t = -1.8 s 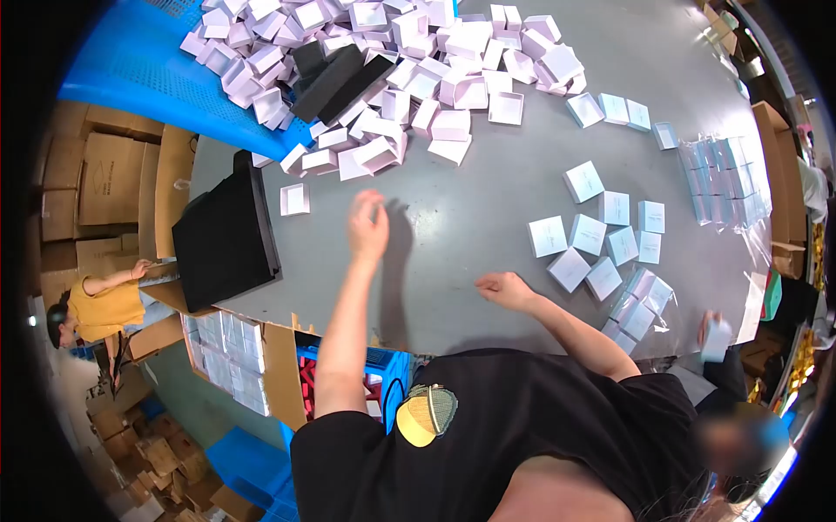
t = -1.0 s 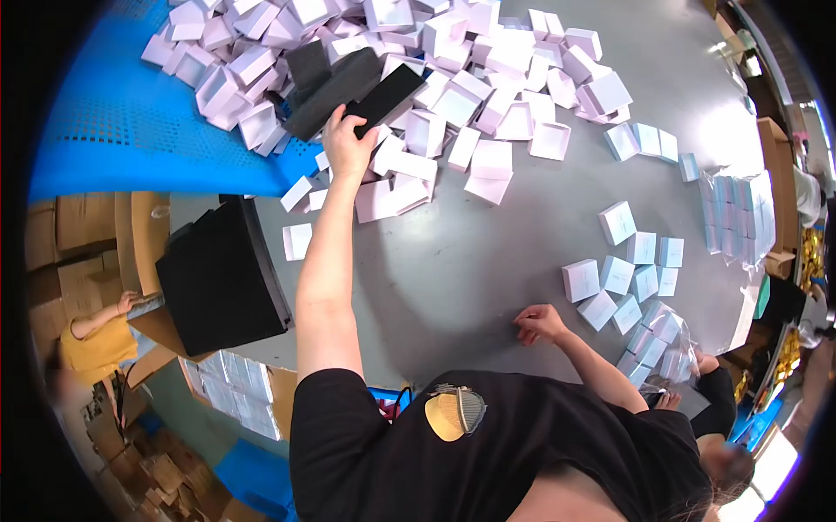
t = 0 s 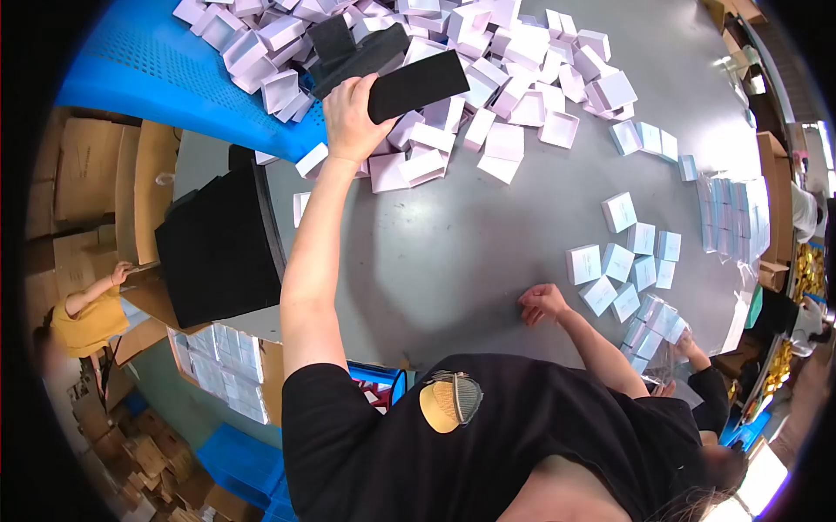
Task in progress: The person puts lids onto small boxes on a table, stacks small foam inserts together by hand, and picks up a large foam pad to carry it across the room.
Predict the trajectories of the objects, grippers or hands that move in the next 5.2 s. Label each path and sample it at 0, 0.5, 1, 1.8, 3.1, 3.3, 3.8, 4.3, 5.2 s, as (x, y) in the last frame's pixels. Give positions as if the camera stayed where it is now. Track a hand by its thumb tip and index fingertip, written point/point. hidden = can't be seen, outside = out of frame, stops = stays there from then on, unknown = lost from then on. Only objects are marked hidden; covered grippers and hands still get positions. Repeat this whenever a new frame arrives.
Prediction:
black foam strip: (417, 86) (442, 130) (516, 261) (472, 322) (407, 209) stops
black square foam insert: hidden hidden hidden (532, 275) (543, 270) (556, 268) (549, 265) (548, 254) (518, 246)
small white box base: (498, 167) (498, 167) (498, 167) (498, 167) (508, 158) (507, 203) (541, 263) (545, 255) (516, 247)
left hand: (392, 115)/(376, 75) (410, 165)/(394, 119) (505, 306)/(481, 272) (475, 326)/(462, 314) (514, 173)/(498, 152) (514, 214)/(501, 170) (538, 287)/(542, 244) (540, 280)/(541, 233) (514, 266)/(509, 224)
right hand: (525, 301)/(520, 303) (520, 298)/(518, 300) (526, 265)/(518, 251) (521, 285)/(514, 278) (544, 290)/(542, 276) (560, 285)/(561, 277) (553, 289)/(554, 285) (550, 294)/(550, 277) (652, 145)/(651, 125)

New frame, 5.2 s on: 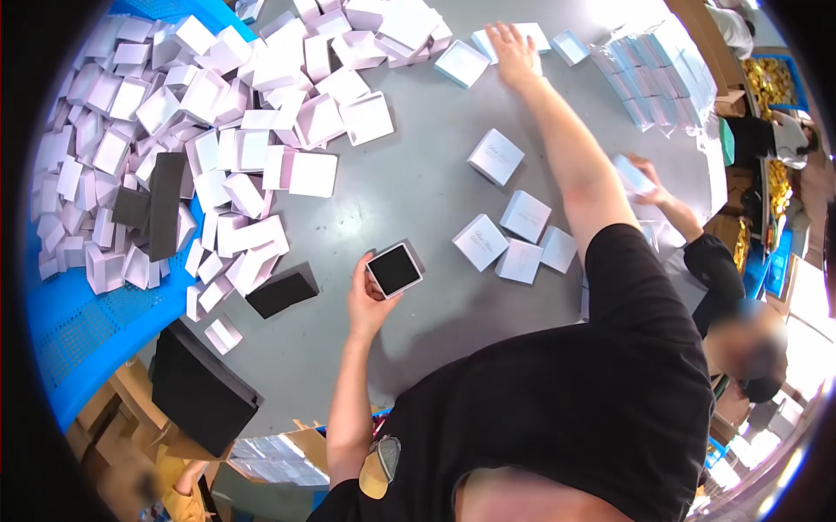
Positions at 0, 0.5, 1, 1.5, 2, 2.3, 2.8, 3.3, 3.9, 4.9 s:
small white box base: (393, 270) (402, 274) (388, 289) (389, 290) (395, 293) (463, 251) (480, 246) stops
light blue box lid: (492, 43) (494, 58) (389, 299) (392, 290) (394, 291) (460, 249) (479, 243) stops
left hand: (400, 292)/(370, 255) (403, 292)/(379, 257) (403, 297)/(372, 270) (401, 296)/(373, 269) (400, 309)/(363, 266) (390, 337)/(360, 314) (357, 405)/(316, 396) (381, 408)/(322, 400) unknown
right hand: (501, 51)/(488, 28) (494, 82)/(499, 40) (408, 300)/(375, 276) (411, 303)/(375, 281) (414, 305)/(383, 277) (468, 271)/(463, 235) (467, 350)/(474, 354) (474, 349)/(481, 357) (471, 353)/(481, 358) (472, 346)/(479, 353)

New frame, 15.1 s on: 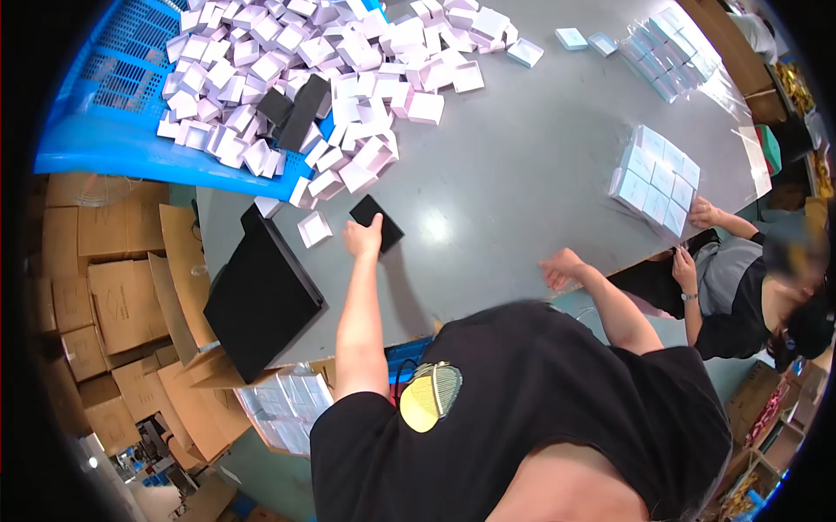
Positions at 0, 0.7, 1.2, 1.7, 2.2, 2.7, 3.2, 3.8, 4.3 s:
bunch of black foam pieces: (298, 112) (299, 112) (315, 112) (407, 121) (517, 251) (502, 256) (505, 256) (509, 246) (518, 249)
left hand: (379, 216)/(355, 226) (301, 126)/(269, 116) (309, 123)/(296, 112) (410, 140)/(393, 115) (505, 273)/(515, 243) (475, 276)/(474, 246) (460, 259)/(456, 245) (487, 213)/(495, 194) (512, 261)/(528, 233)
right hand: (540, 264)/(547, 277) (541, 264)/(546, 275) (539, 269)/(542, 278) (541, 265)/(542, 278) (571, 261)/(568, 259) (519, 257)/(518, 231) (555, 233)/(557, 231) (552, 245)/(556, 240) (552, 257)/(567, 234)

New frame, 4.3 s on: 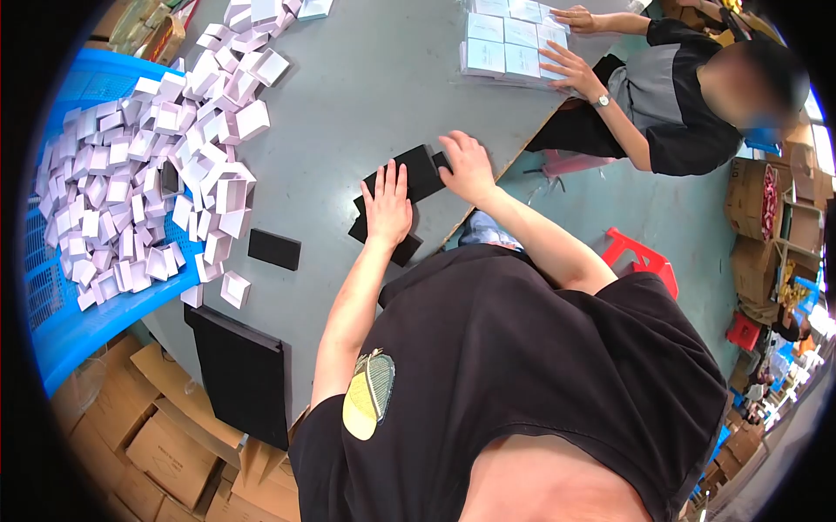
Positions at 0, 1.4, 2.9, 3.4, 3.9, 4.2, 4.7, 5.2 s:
bunch of black foam pieces: (402, 185) (409, 191) (387, 223) (374, 210) (379, 206) (377, 208) (388, 199) (392, 194)
left hand: (405, 200)/(401, 165) (413, 207)/(397, 174) (380, 250)/(347, 226) (360, 226)/(353, 216) (365, 216)/(360, 206) (358, 221)/(355, 211) (374, 195)/(378, 189) (396, 197)/(372, 188)
right hand: (441, 172)/(440, 140) (448, 187)/(431, 167) (415, 203)/(394, 185) (431, 182)/(423, 153) (417, 193)/(384, 203) (414, 197)/(386, 201) (422, 193)/(395, 195) (440, 183)/(415, 136)

